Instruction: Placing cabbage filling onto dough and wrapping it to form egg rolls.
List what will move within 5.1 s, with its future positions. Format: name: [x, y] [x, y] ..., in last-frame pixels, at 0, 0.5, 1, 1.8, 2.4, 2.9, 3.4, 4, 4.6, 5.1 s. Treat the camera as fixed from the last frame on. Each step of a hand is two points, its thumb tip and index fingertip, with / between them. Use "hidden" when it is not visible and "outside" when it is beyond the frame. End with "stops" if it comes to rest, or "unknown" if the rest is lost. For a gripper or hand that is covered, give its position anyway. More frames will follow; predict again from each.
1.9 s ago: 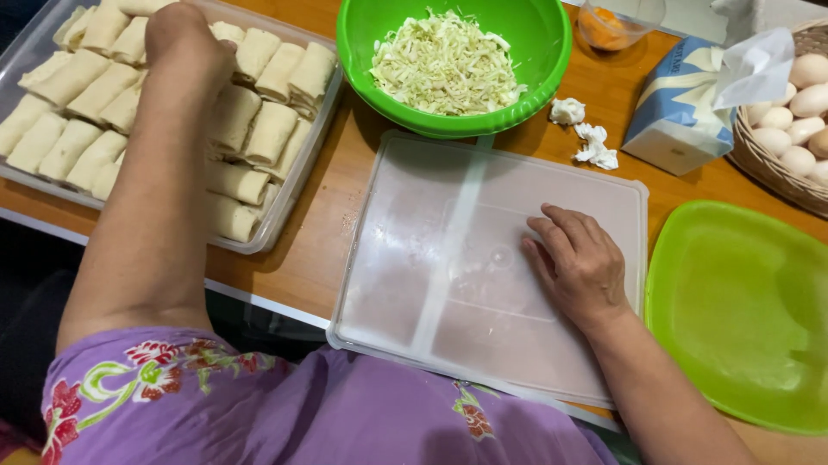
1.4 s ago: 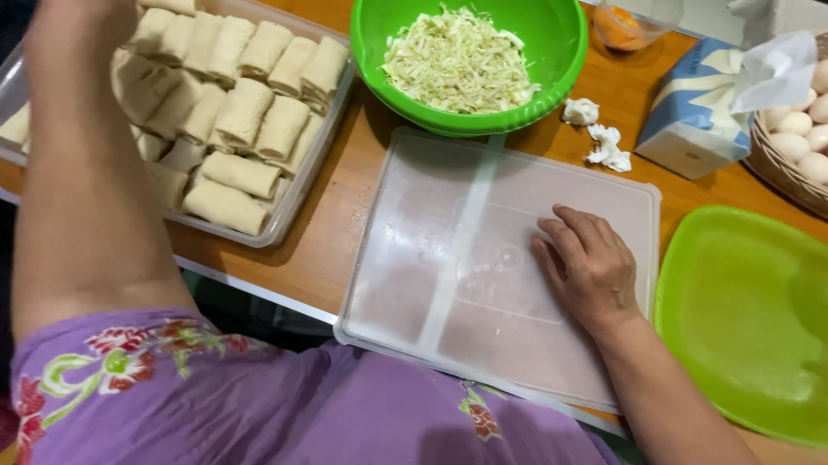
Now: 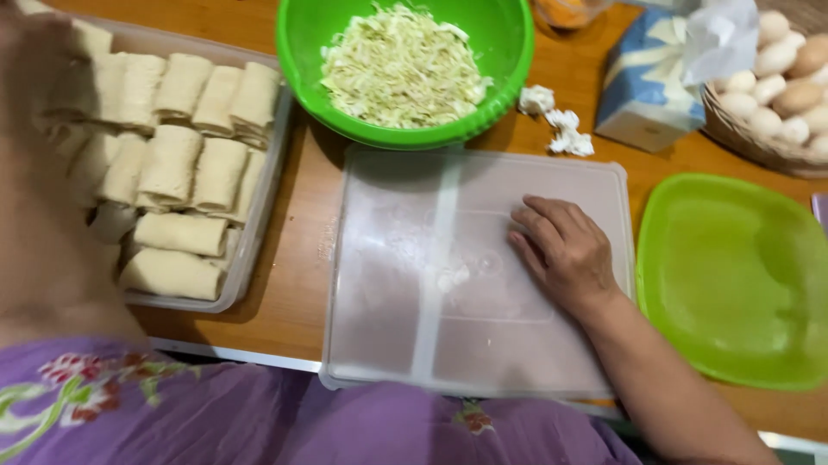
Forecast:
pale dough egg roll: hidden hidden [507, 254] [489, 297] [490, 296] [494, 297] [500, 301] [498, 288] stops
right hand: [513, 234]/[520, 216] [525, 252]/[531, 229] [523, 272]/[528, 224] [524, 312]/[513, 287] [524, 280]/[520, 273] [518, 309]/[509, 271] [538, 280]/[536, 275] [536, 254]/[532, 234] [496, 309]/[488, 297] [509, 326]/[496, 314]

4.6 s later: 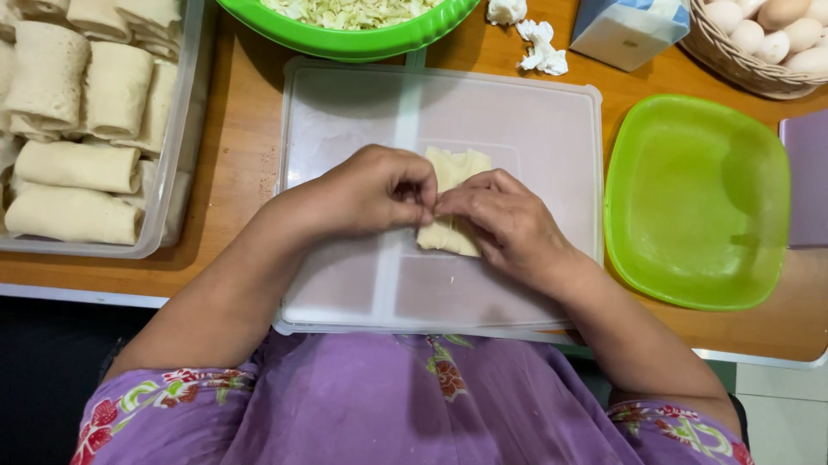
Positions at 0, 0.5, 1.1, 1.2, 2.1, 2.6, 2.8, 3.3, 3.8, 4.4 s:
left hand: [429, 221]/[426, 208] [425, 255]/[436, 232] [437, 266]/[458, 242] [438, 263]/[456, 241] [443, 235]/[449, 213] [439, 219]/[449, 200] [441, 217]/[451, 196] [434, 238]/[443, 216] [437, 235]/[450, 203] [434, 164]/[431, 153]
right hand: [452, 222]/[444, 207] [465, 239]/[451, 226] [472, 234]/[463, 221] [472, 238]/[466, 220] [471, 231]/[470, 204] [475, 219]/[480, 207] [467, 233]/[470, 220] [475, 236]/[468, 214] [473, 176]/[480, 154] [475, 180]/[482, 157]

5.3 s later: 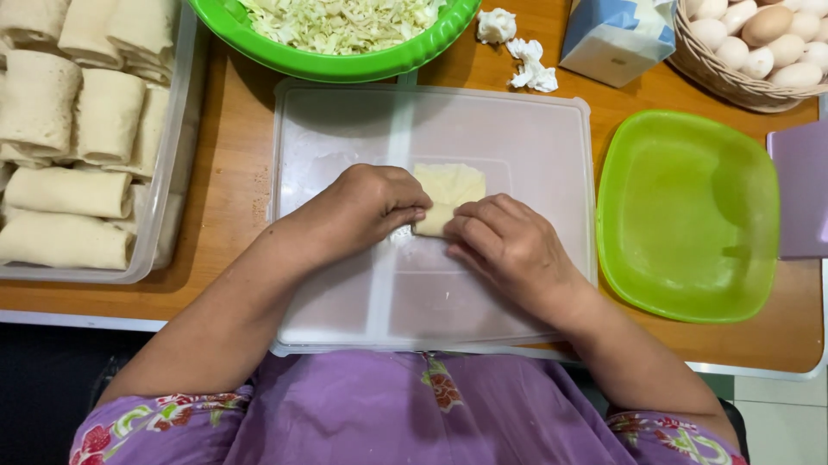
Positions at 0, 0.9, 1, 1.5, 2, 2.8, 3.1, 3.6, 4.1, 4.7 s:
pale dough egg roll: [446, 198] [452, 185] [452, 185] [454, 183] [453, 179] [463, 173] stops
crumpled white tissue: [532, 67] [532, 67] [532, 67] [532, 67] [532, 67] [532, 67] [539, 54] [504, 74] [468, 100] [464, 126]
left hand: [424, 218]/[427, 206] [440, 190]/[430, 183] [439, 179]/[431, 178] [443, 197]/[452, 166] [439, 203]/[452, 149] [448, 193]/[449, 100] [491, 98]/[490, 65] [457, 105]/[477, 76] [453, 89]/[460, 96] [465, 110]/[462, 106]
right hand: [450, 248]/[454, 228] [470, 192]/[474, 186] [471, 185]/[477, 179] [469, 196]/[470, 175] [467, 201]/[471, 166] [524, 163]/[532, 112] [544, 62]/[557, 30] [520, 86]/[521, 67] [472, 109]/[489, 111] [475, 121]/[469, 91]

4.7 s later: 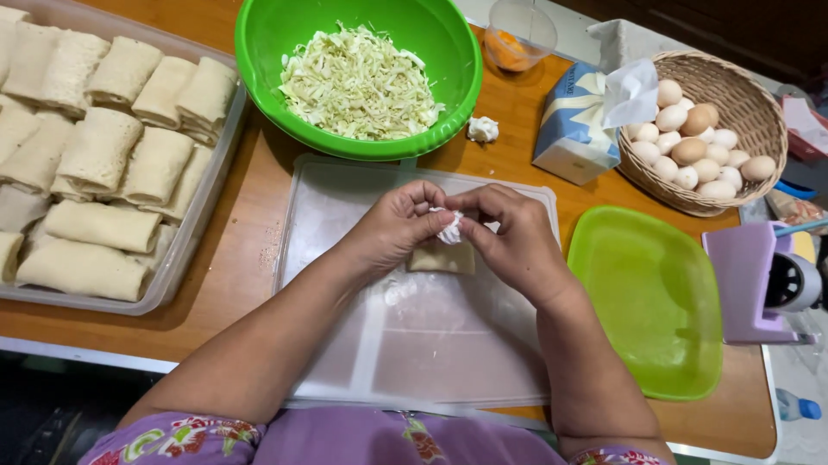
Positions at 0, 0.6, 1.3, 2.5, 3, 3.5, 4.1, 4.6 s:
crumpled white tissue: [448, 226] [457, 200] [460, 207] [435, 216] [488, 205] [455, 194] [480, 188] [433, 176]
left hand: [448, 214]/[446, 210] [449, 209]/[461, 184] [451, 211]/[458, 208] [463, 242]/[451, 195] [468, 237]/[476, 220] [379, 163]/[484, 205] [383, 167]/[495, 210] [391, 162]/[450, 165]
right hand: [457, 225]/[451, 201] [482, 195]/[479, 179] [468, 198]/[480, 209] [439, 225]/[462, 206] [501, 188]/[499, 198] [467, 201]/[462, 184] [505, 179]/[490, 199] [441, 219]/[427, 183]

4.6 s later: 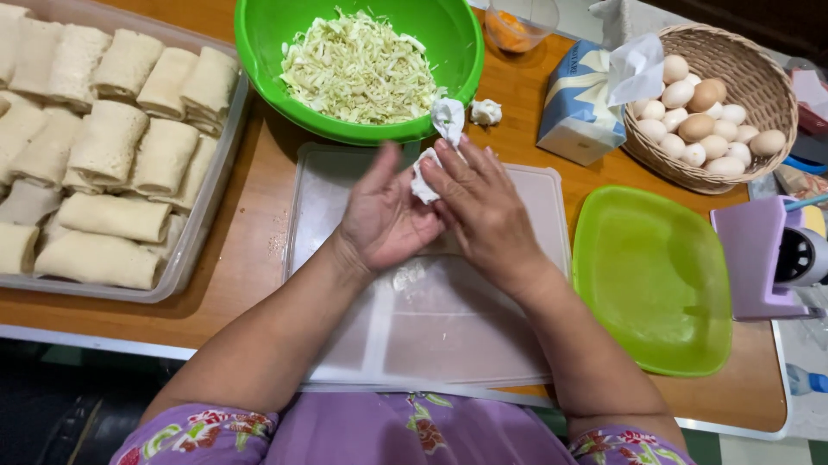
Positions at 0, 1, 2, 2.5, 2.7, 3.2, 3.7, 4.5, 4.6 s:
crumpled white tissue: [435, 158] [456, 152] [428, 149] [428, 169] [420, 159] [436, 165] [430, 166] [496, 161] [496, 161]
left hand: [392, 144]/[451, 147] [418, 150]/[444, 138] [410, 142]/[434, 143] [436, 170]/[450, 163] [422, 156]/[438, 169] [436, 164]/[451, 170] [436, 164]/[454, 168] [352, 125]/[266, 101] [346, 124]/[261, 104]
right hand: [443, 200]/[428, 163] [485, 180]/[495, 130] [464, 213]/[455, 147] [445, 207]/[436, 168] [453, 220]/[432, 174] [438, 231]/[425, 187] [450, 220]/[439, 181] [470, 87]/[456, 56] [420, 103]/[406, 57]

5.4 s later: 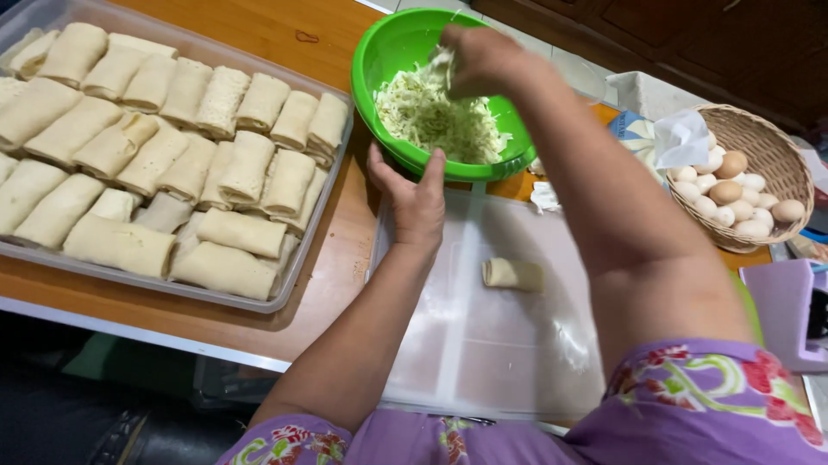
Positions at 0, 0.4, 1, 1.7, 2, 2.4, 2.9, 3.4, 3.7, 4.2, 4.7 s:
round green plastic bowl: [448, 96] [445, 106] [453, 107] [460, 107] [457, 107] [462, 105] stops
pile of shredded cabbage: [437, 115] [429, 125] [434, 128] [450, 134] [452, 133] [445, 146] [457, 131] [454, 133] [449, 133] [445, 131] [442, 134]
left hand: [440, 154]/[374, 142] [430, 159]/[384, 127] [421, 151]/[380, 117] [432, 155]/[395, 116] [430, 153]/[394, 117] [431, 154]/[393, 117] [430, 151]/[393, 115] [433, 156]/[393, 119] [435, 154]/[403, 124] [424, 155]/[394, 121] [426, 146]/[399, 114]
right hand: [455, 102]/[445, 54] [471, 145]/[472, 97] [477, 118]/[461, 92] [440, 109]/[452, 111] [443, 107]/[437, 88] [396, 128]/[398, 131] [497, 122]/[484, 114] [471, 106]/[462, 95] [473, 105]/[497, 112] [464, 97]/[468, 106] [449, 144]/[473, 137]

